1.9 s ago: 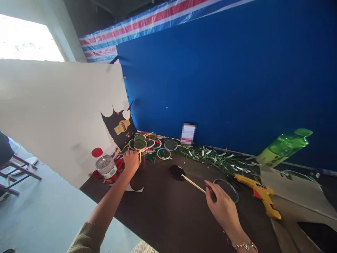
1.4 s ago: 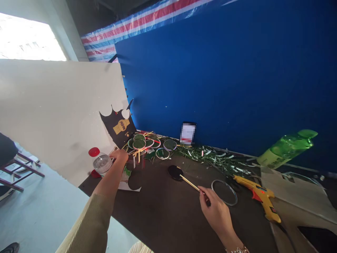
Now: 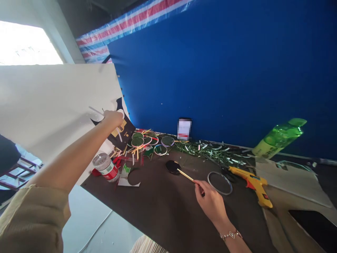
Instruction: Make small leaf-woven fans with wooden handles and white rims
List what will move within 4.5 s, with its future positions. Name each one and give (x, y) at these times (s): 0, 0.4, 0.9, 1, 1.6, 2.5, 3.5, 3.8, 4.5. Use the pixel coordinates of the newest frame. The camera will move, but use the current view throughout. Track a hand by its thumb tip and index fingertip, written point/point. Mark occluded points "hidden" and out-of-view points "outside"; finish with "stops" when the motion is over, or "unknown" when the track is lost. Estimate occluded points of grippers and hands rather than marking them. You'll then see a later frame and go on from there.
long white strip: hidden (140, 119) (177, 167) (188, 174) (184, 164) (172, 158) stops
yellow hot glue gun: (253, 181) (253, 181) (253, 181) (253, 181) (253, 181) (253, 181) (269, 176) (254, 173) (262, 177)
right hand: (197, 185)/(193, 182) (198, 184)/(194, 181) (189, 185)/(188, 176) (188, 186)/(187, 178) (211, 175)/(211, 174) (239, 175)/(235, 175) (276, 190)/(284, 198) (255, 179)/(258, 180) unknown

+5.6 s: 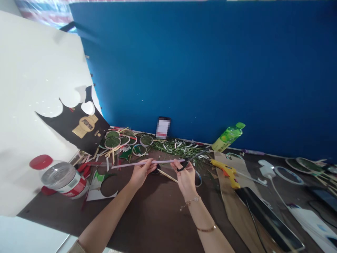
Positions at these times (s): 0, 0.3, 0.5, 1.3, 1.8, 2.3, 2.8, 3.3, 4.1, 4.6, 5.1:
long white strip: (149, 162) (149, 163) (147, 161) (146, 160) (146, 161) (145, 161) (145, 162) (140, 161) stops
black-handled scissors: (190, 161) (193, 161) (189, 163) (173, 171) (172, 171) (173, 170) (172, 166) (177, 168) (184, 165) (187, 164) (187, 164)
short white strip offcut: hidden hidden hidden hidden hidden hidden hidden hidden (173, 157) (176, 143) hidden
right hand: (175, 161)/(181, 162) (181, 159)/(187, 161) (183, 160)/(186, 162) (168, 171)/(169, 179) (168, 171)/(172, 181) (168, 170)/(174, 181) (170, 168)/(172, 177) (172, 163)/(177, 173) (177, 159)/(178, 160) (179, 145)/(178, 145) (158, 164)/(158, 165)

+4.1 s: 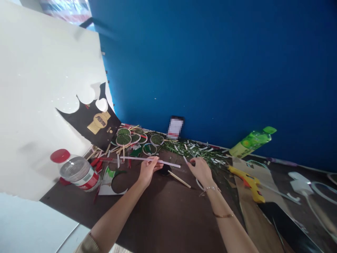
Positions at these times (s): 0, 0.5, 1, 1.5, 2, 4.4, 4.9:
green woven fan with wooden handle: (171, 174) (171, 174) (171, 174) (172, 175) (174, 169) (183, 156) (186, 158)
long white strip: (151, 160) (154, 160) (153, 160) (155, 160) (145, 157) (182, 188) (182, 188)
yellow hot glue gun: (249, 181) (249, 181) (249, 181) (249, 181) (249, 181) (250, 179) (224, 170)
short white strip offcut: (185, 160) (189, 146) hidden hidden hidden hidden hidden
left hand: (157, 157)/(158, 158) (158, 157)/(159, 159) (161, 159)/(161, 159) (159, 159)/(160, 160) (153, 158)/(157, 160) (185, 176)/(183, 174) (186, 179)/(185, 177)
right hand: (190, 162)/(191, 163) (192, 147)/(191, 148) (170, 167)/(169, 168) (177, 175)/(177, 176) (180, 177)/(181, 180) (243, 179)/(253, 184) (215, 178)/(232, 173)

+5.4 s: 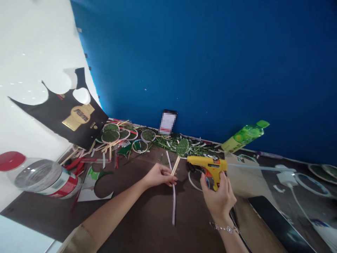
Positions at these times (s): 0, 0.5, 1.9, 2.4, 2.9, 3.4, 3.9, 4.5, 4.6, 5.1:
green woven fan with wooden handle: (179, 157) (179, 157) (180, 157) (181, 158) (182, 159) (182, 160) (177, 153) (161, 143) (157, 142) (170, 146)
long white strip: (174, 187) (174, 187) (174, 187) (174, 187) (174, 187) (174, 187) (174, 187) (173, 187) (174, 186) (195, 149)
yellow hot glue gun: (212, 167) (212, 167) (221, 168) (225, 167) (229, 166) (230, 165) (234, 171) (231, 179) stops
left hand: (177, 180)/(177, 176) (177, 179)/(177, 176) (178, 181)/(177, 177) (178, 181)/(177, 178) (179, 182)/(177, 179) (179, 183)/(178, 180) (177, 176)/(176, 173) (168, 163)/(167, 160) (166, 161)/(165, 157) (172, 166)/(172, 170)
right hand: (204, 175)/(220, 170) (205, 176)/(220, 170) (211, 174)/(228, 172) (214, 174)/(232, 170) (217, 174)/(235, 170) (217, 173)/(236, 170) (224, 173)/(239, 176) (174, 162)/(174, 164) (170, 159)/(172, 161) (199, 153)/(197, 151)

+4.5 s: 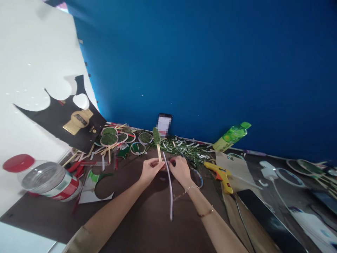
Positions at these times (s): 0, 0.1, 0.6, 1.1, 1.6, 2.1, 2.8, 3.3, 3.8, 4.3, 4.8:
green woven fan with wooden handle: (158, 145) (155, 143) (166, 147) (174, 154) (175, 155) (175, 156) stops
long white strip: (171, 185) (171, 184) (188, 148) (203, 173) (202, 173) (207, 174) (213, 166) (204, 153) (200, 157) (202, 174) (201, 176)
left hand: (165, 162)/(164, 160) (163, 160)/(162, 158) (169, 165)/(169, 169) (172, 173)/(173, 176) (172, 173)/(172, 177) (173, 174)/(172, 179) (172, 174)/(171, 180) (172, 175)/(171, 181) (175, 176)/(174, 178) (179, 184)/(175, 175) (174, 167)/(173, 173)
right hand: (170, 162)/(171, 164) (167, 159)/(168, 161) (192, 152)/(190, 151) (185, 165)/(182, 162) (185, 164)/(183, 161) (186, 164)/(184, 161) (187, 159)/(185, 159) (187, 158)/(189, 157) (188, 158)/(190, 156) (188, 164)/(191, 168) (188, 172)/(195, 171)

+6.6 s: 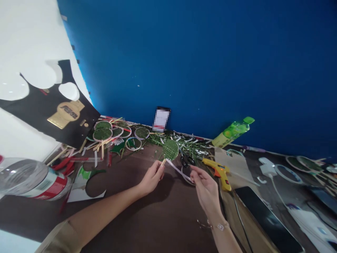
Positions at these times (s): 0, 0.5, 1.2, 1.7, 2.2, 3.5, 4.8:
green woven fan with wooden handle: (168, 155) (169, 157) (171, 157) (171, 159) (171, 161) stops
long white strip: (187, 177) (192, 180) (193, 181) (211, 187) (209, 190) (210, 192) (208, 190)
right hand: (193, 172)/(192, 166) (197, 170)/(199, 174) (180, 173)/(176, 169) (181, 174)/(178, 169) (179, 175)/(178, 171) (178, 177)/(178, 172) (184, 177)/(184, 176)

